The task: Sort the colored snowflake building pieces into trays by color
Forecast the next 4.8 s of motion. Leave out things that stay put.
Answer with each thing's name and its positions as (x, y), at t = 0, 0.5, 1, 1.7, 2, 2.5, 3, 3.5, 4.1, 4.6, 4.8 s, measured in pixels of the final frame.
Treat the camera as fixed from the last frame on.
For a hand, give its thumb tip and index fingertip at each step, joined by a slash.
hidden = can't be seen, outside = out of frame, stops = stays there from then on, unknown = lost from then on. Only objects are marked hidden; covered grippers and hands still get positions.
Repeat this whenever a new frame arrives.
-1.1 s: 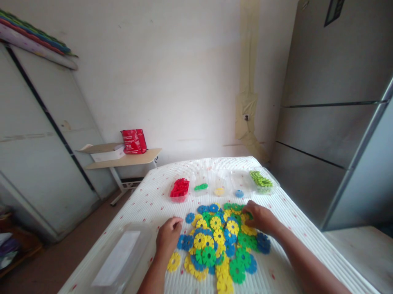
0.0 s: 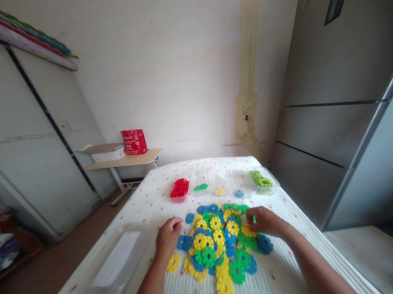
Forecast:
yellow snowflake pieces: (252, 220) (248, 229) (247, 222) (224, 183) (223, 191) (223, 191) (223, 191) (223, 191) (223, 191) hidden hidden
green snowflake pieces: hidden hidden hidden hidden hidden (247, 208) (251, 206) (256, 215) (257, 216) (226, 196) (209, 180)
right hand: (254, 227)/(251, 227) (259, 238)/(246, 224) (248, 221)/(247, 228) (228, 185)/(222, 181) (237, 191)/(232, 192) (249, 210)/(246, 203) (254, 205)/(248, 202) (262, 217)/(254, 212) (264, 217)/(259, 214) (229, 196)/(228, 194) (212, 182)/(210, 179)

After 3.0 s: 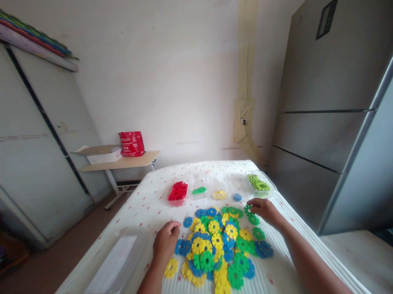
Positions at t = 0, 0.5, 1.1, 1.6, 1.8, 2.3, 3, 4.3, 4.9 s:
green snowflake pieces: (249, 210) (253, 219) (255, 220) (224, 199) (208, 184) (200, 190) (200, 190) hidden hidden
yellow snowflake pieces: hidden hidden hidden hidden hidden hidden (239, 212) (239, 214) (248, 230)
right hand: (252, 209)/(246, 206) (260, 221)/(252, 216) (262, 221)/(257, 218) (228, 200)/(226, 197) (211, 186)/(209, 182) (234, 206)/(227, 207) (248, 214)/(240, 212) (245, 220)/(237, 213) (255, 227)/(246, 229)

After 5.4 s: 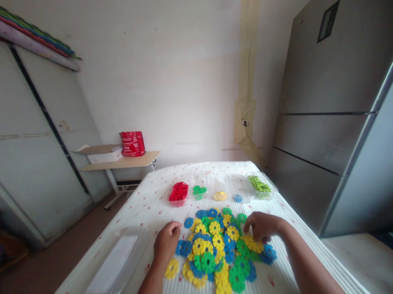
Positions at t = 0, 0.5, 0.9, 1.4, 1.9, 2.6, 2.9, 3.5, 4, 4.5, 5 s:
yellow snowflake pieces: (251, 240) (252, 239) (230, 192) (221, 190) (221, 190) (221, 190) (221, 190) hidden hidden hidden hidden
blue snowflake pieces: hidden hidden (213, 213) (213, 213) (213, 213) (203, 205) (199, 212) (226, 188) (241, 194) stops
right hand: (259, 240)/(246, 236) (256, 241)/(252, 235) (233, 192)/(232, 193) (244, 208)/(239, 210) (225, 212)/(220, 211) (207, 207)/(201, 203) (202, 215)/(200, 210) (227, 192)/(224, 188) (245, 206)/(242, 209) (252, 216)/(247, 218) (256, 219)/(252, 214)

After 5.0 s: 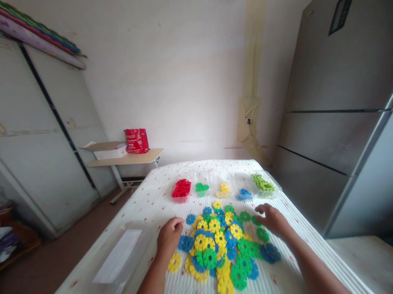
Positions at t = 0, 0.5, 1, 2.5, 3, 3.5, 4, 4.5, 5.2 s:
green snowflake pieces: (257, 220) (254, 218) (251, 218) (200, 188) hidden hidden hidden hidden hidden
yellow snowflake pieces: (236, 231) (236, 231) (236, 231) (236, 231) (237, 227) (251, 221) (239, 227) (241, 231) (240, 225)
right hand: (258, 217)/(255, 213) (258, 219)/(253, 214) (255, 223)/(252, 220) (229, 200)/(224, 200) (241, 235)/(231, 227) (253, 226)/(249, 219) (244, 231)/(240, 226) (245, 232)/(240, 226) (246, 225)/(243, 225)

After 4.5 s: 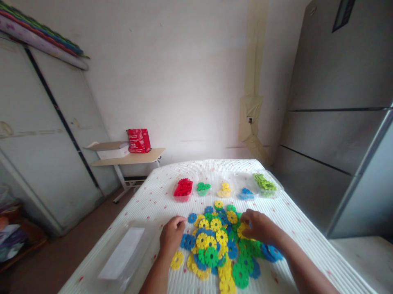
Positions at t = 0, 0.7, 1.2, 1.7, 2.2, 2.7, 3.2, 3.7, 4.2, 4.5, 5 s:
yellow snowflake pieces: (243, 230) (242, 224) (228, 187) (224, 186) hidden hidden hidden hidden hidden hidden hidden
blue snowflake pieces: hidden hidden (254, 223) (254, 223) (254, 221) (253, 219) (245, 190) (245, 190) hidden hidden hidden
yellow snowflake piece: hidden hidden hidden hidden hidden hidden (201, 219) (201, 219) (199, 217) (197, 218) (215, 186)
left hand: (182, 222)/(186, 221) (182, 222)/(186, 221) (182, 222)/(186, 221) (182, 223)/(187, 221) (182, 222)/(187, 221) (183, 222)/(187, 221) (182, 222)/(187, 221) (194, 221)/(202, 211) (193, 224)/(202, 213) (194, 222)/(200, 216) (214, 184)/(211, 180)
right hand: (247, 231)/(242, 225) (248, 224)/(245, 224) (234, 190)/(231, 187) (251, 209)/(248, 212) (256, 223)/(251, 213) (255, 220)/(251, 218) (250, 198)/(249, 200) (253, 210)/(252, 213) stops

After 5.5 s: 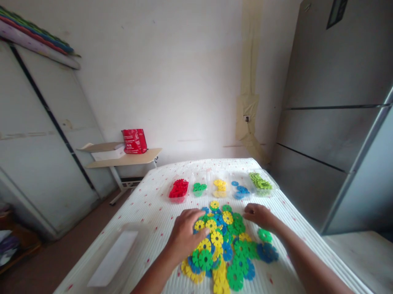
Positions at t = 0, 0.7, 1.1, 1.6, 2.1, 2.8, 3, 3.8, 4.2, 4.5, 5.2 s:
pile of mixed snowflake pieces: (222, 245) (219, 231) (214, 236) stops
green snowflake piece: (205, 260) (205, 260) (205, 260) (205, 260) (205, 260) (205, 260) (190, 261) (189, 251) (186, 221) (195, 183) (196, 189)
left hand: (206, 229)/(206, 213) (221, 245)/(221, 224) (188, 234)/(194, 222) (187, 267)/(187, 241) (181, 256)/(184, 240) (192, 261)/(192, 246) (194, 251)/(191, 238) (190, 251)/(192, 250) (189, 217)/(188, 213) (195, 184)/(192, 179) (168, 233)/(173, 229)
right hand: (246, 214)/(245, 215) (244, 241)/(236, 221) (235, 230)/(231, 214) (235, 232)/(231, 217) (238, 225)/(235, 215) (238, 223)/(235, 215) (238, 223)/(236, 215) (238, 224)/(235, 217) stops

